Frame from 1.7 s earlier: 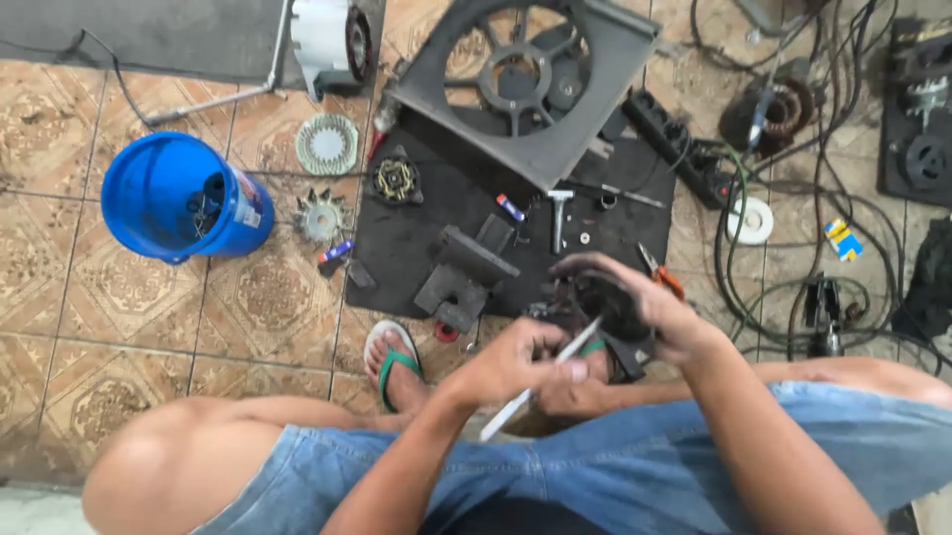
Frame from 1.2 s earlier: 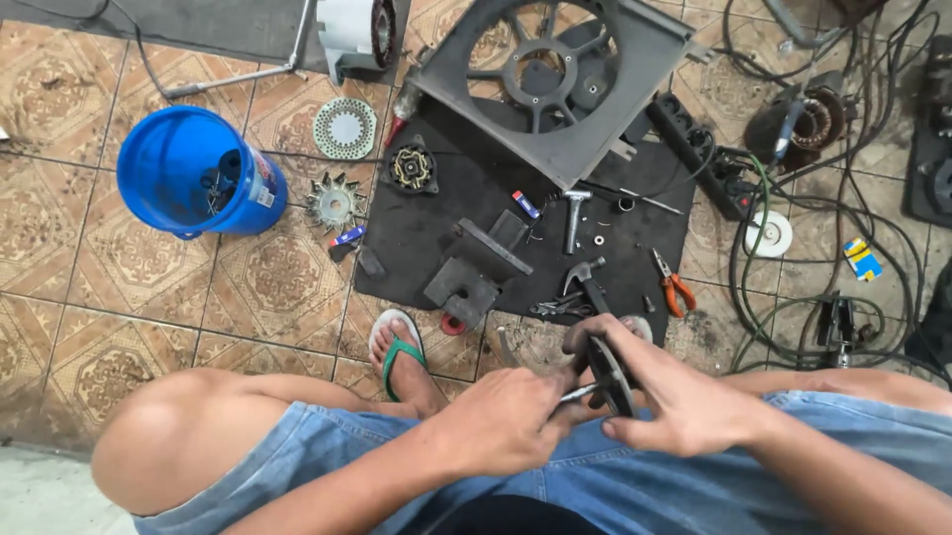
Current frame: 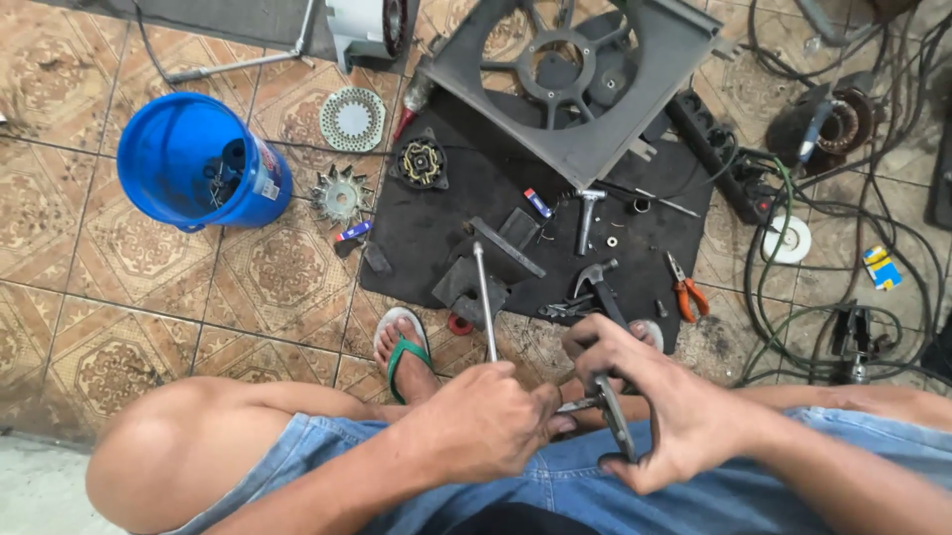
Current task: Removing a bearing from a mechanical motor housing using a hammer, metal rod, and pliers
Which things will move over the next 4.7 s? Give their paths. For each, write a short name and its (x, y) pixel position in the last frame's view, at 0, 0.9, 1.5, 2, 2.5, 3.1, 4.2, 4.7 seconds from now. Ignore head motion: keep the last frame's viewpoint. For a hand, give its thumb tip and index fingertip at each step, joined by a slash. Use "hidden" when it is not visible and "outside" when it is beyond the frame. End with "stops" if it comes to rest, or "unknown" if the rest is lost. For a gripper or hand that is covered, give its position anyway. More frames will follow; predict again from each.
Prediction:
round metal motor end cover: (613, 416) (611, 420) (603, 401) (591, 402) (591, 403) (473, 273) (467, 274) (496, 274)
slim T-handle socket wrench: (495, 364) (491, 360) (479, 350) (467, 353) (465, 356) (453, 361) (495, 352) (502, 348)
claw hammer with black handle: (604, 293) (604, 293) (604, 293) (604, 293) (604, 293) (608, 301) (563, 313) (614, 362)
left hand: (566, 424)/(538, 408) (562, 427)/(535, 406) (548, 411)/(525, 394) (543, 413)/(512, 402) (535, 414)/(510, 404) (464, 304)/(492, 314) (465, 296)/(495, 334) (489, 293)/(502, 334)
right hand: (615, 470)/(583, 380) (611, 473)/(568, 393) (596, 447)/(575, 375) (589, 454)/(562, 378) (596, 452)/(559, 380) (607, 329)/(627, 317) (595, 356)/(586, 317) (605, 365)/(595, 348)

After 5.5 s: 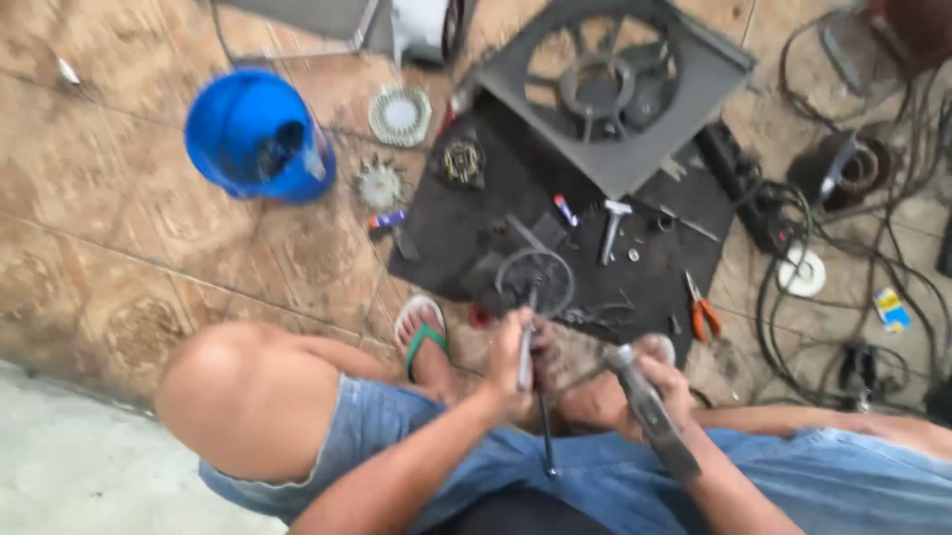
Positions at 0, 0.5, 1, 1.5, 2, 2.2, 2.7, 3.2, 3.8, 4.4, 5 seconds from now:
round metal motor end cover: (534, 284) (557, 257) (569, 286) (571, 297) (562, 287) (559, 286) (516, 204) (471, 118) (471, 118) (472, 135) (492, 82)
slim T-handle socket wrench: (527, 354) (560, 328) (586, 361) (590, 382) (579, 376) (565, 363) (542, 348) (523, 329) (606, 230) (690, 238) (644, 264)
claw hammer with black handle: (650, 410) (637, 325) (694, 425) (618, 320) (605, 319) (657, 363) (653, 343) (691, 319) (683, 313) stops
left hand: (520, 316)/(535, 329) (571, 302)/(575, 334) (617, 367)/(565, 382) (612, 387)/(573, 406) (594, 365)/(573, 388) (586, 360)/(563, 366) (550, 353)/(550, 346) (529, 335)/(531, 338) (585, 213)/(568, 244) (486, 154)/(445, 127) (452, 41)/(495, 65)
right hand: (627, 387)/(624, 386) (638, 365)/(641, 343) (661, 396)/(675, 365) (644, 358)/(647, 334) (639, 359)/(642, 336) (659, 392)/(660, 357) (642, 376)/(653, 355) (667, 322)/(682, 306) (605, 304)/(601, 284) (696, 300)/(690, 295) (668, 304)/(675, 306)

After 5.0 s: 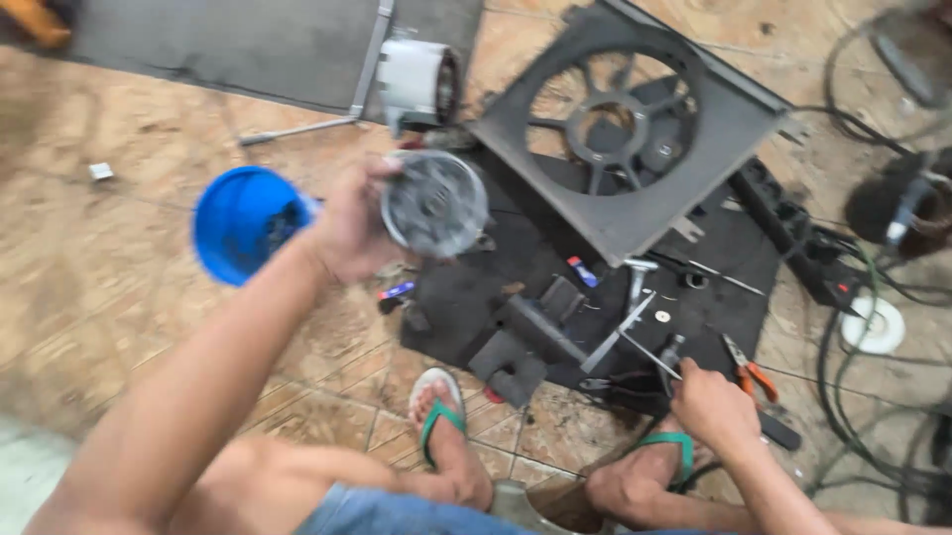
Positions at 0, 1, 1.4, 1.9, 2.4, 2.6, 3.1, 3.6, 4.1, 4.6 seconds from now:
round metal motor end cover: (434, 204) outside outside outside outside outside outside outside (462, 493) (474, 386)
slim T-handle socket wrench: (647, 352) (627, 417) stops
left hand: (387, 165)/(446, 172) (364, 520)/outside outside/(450, 522) outside/(472, 446) (378, 474)/(475, 483) (380, 462)/(480, 471) (363, 464)/(470, 456) outside/(479, 473) (454, 429)/(481, 420) (466, 373)/(463, 354)
right hand: (682, 388)/(691, 387) (627, 484)/(621, 447) (631, 495)/(622, 470) (624, 500)/(617, 478) (619, 497)/(614, 475) (618, 500)/(609, 477) (614, 495)/(610, 468) (617, 497)/(614, 472) (649, 422)/(647, 405) (537, 341)/(533, 327)

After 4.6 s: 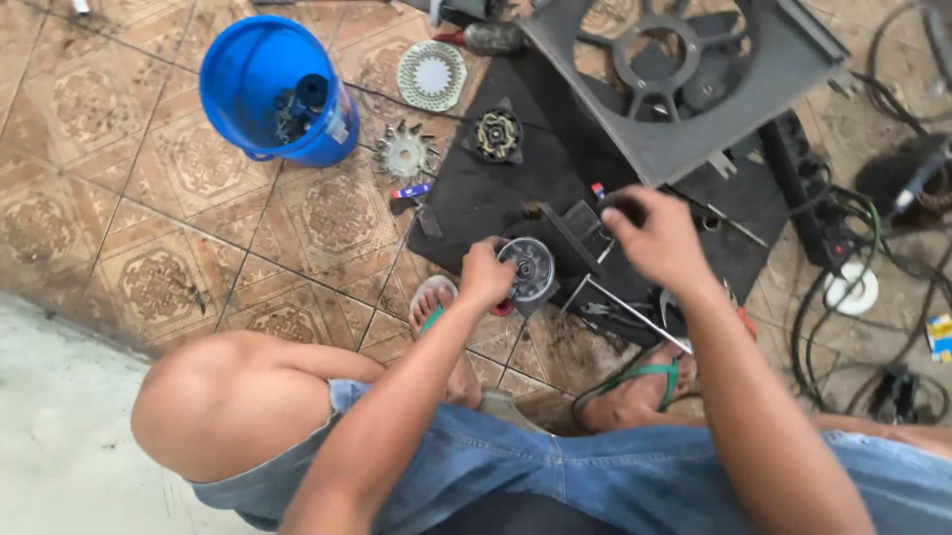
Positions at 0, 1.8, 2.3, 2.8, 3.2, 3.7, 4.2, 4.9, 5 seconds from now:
round metal motor end cover: (525, 269) (502, 268) stops
long T-handle socket wrench: hidden hidden (923, 241) (667, 227) (653, 234) (673, 240) (699, 288) (668, 241) (668, 241)
small metal bearing: hidden hidden (432, 225) (527, 284) (496, 259) (503, 218) (510, 239) (569, 260) (560, 252)
left hand: (513, 261)/(509, 245) (510, 171)/(502, 161) (445, 243)/(476, 202) (532, 277)/(541, 289) (511, 263)/(519, 268) (472, 236)/(505, 214) (501, 249)/(512, 226) (555, 264)/(554, 252) (551, 256)/(549, 246)

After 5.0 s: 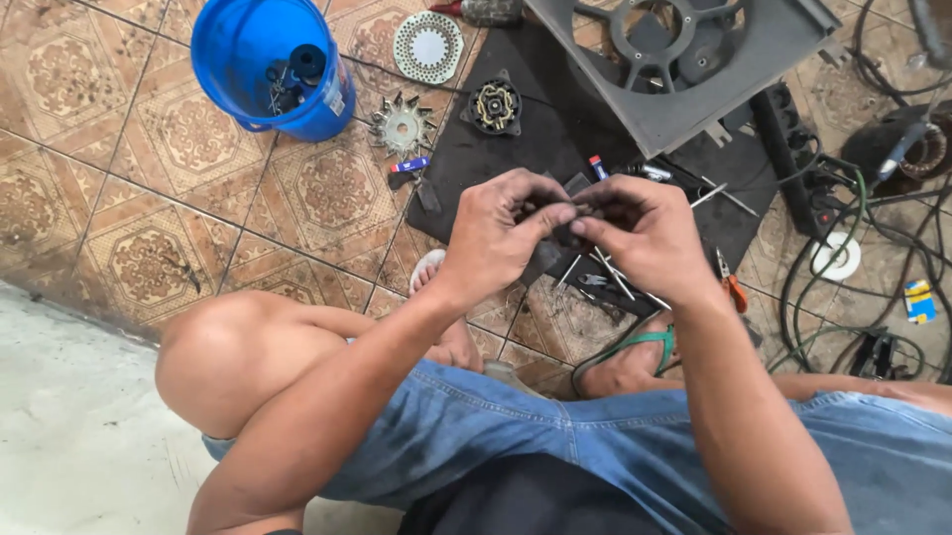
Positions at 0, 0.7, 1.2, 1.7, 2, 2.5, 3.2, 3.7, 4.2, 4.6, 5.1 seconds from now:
small metal bearing: (577, 211) (596, 192) hidden hidden hidden hidden hidden hidden hidden hidden hidden
left hand: (570, 213)/(568, 203) (488, 180)/(489, 169) (496, 233)/(491, 227) (491, 229)/(495, 221) (490, 220)/(496, 212) (506, 222)/(506, 215) (464, 206)/(467, 200) (453, 213)/(450, 209) (459, 211)/(463, 218) (483, 231)/(480, 223) (482, 226)/(480, 218)
right hand: (578, 229)/(578, 203) (591, 202)/(599, 186) (626, 234)/(635, 231) (635, 241)/(644, 240) (635, 246)/(647, 242) (516, 227)/(515, 213) (511, 220)/(513, 211) (497, 236)/(494, 229) (502, 237)/(493, 229) (502, 242)/(502, 235) (509, 253)/(497, 233)

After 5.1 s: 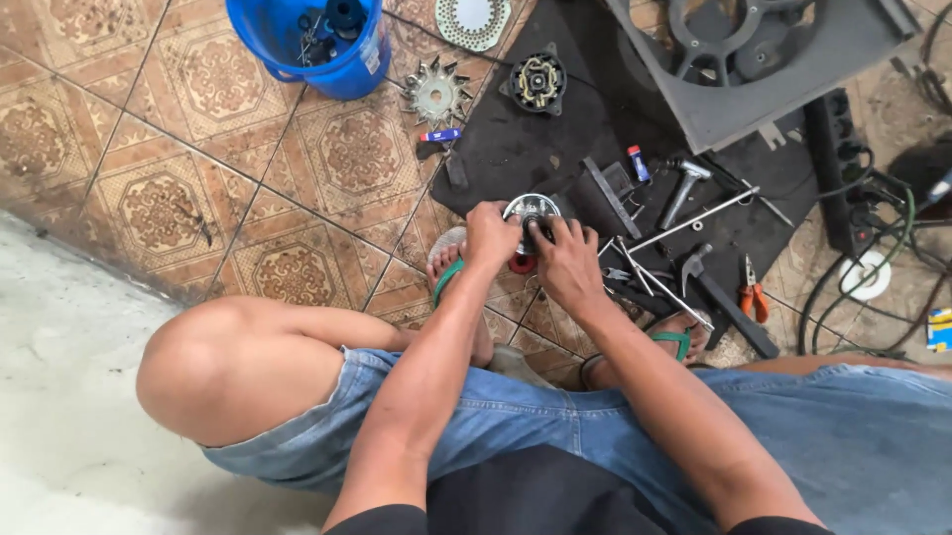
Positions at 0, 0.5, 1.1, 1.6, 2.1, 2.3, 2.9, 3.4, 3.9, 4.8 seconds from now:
claw hammer with black handle: (726, 303) (726, 303) (726, 303) (726, 303) (726, 303) (726, 303) (720, 307) (679, 252) (675, 212) (755, 207)
long T-handle socket wrench: (689, 221) (689, 221) (715, 228) (691, 223) (577, 255) (573, 259) (590, 250) (593, 240) (595, 230) (594, 231)
left hand: (516, 219)/(513, 209) (528, 227)/(510, 211) (531, 227)/(510, 206) (587, 219)/(583, 207) (575, 224)/(590, 232) (576, 260)/(581, 251) (592, 251)/(596, 248) (594, 243)/(597, 240) stops
right hand: (542, 251)/(531, 229) (711, 205)/(708, 192) (652, 262)/(657, 251) (690, 265)/(699, 252) (602, 285)/(605, 259) (662, 275)/(664, 260) (709, 309)/(722, 300) (674, 280)/(690, 280) (670, 263)/(689, 265) (720, 263)/(739, 274)

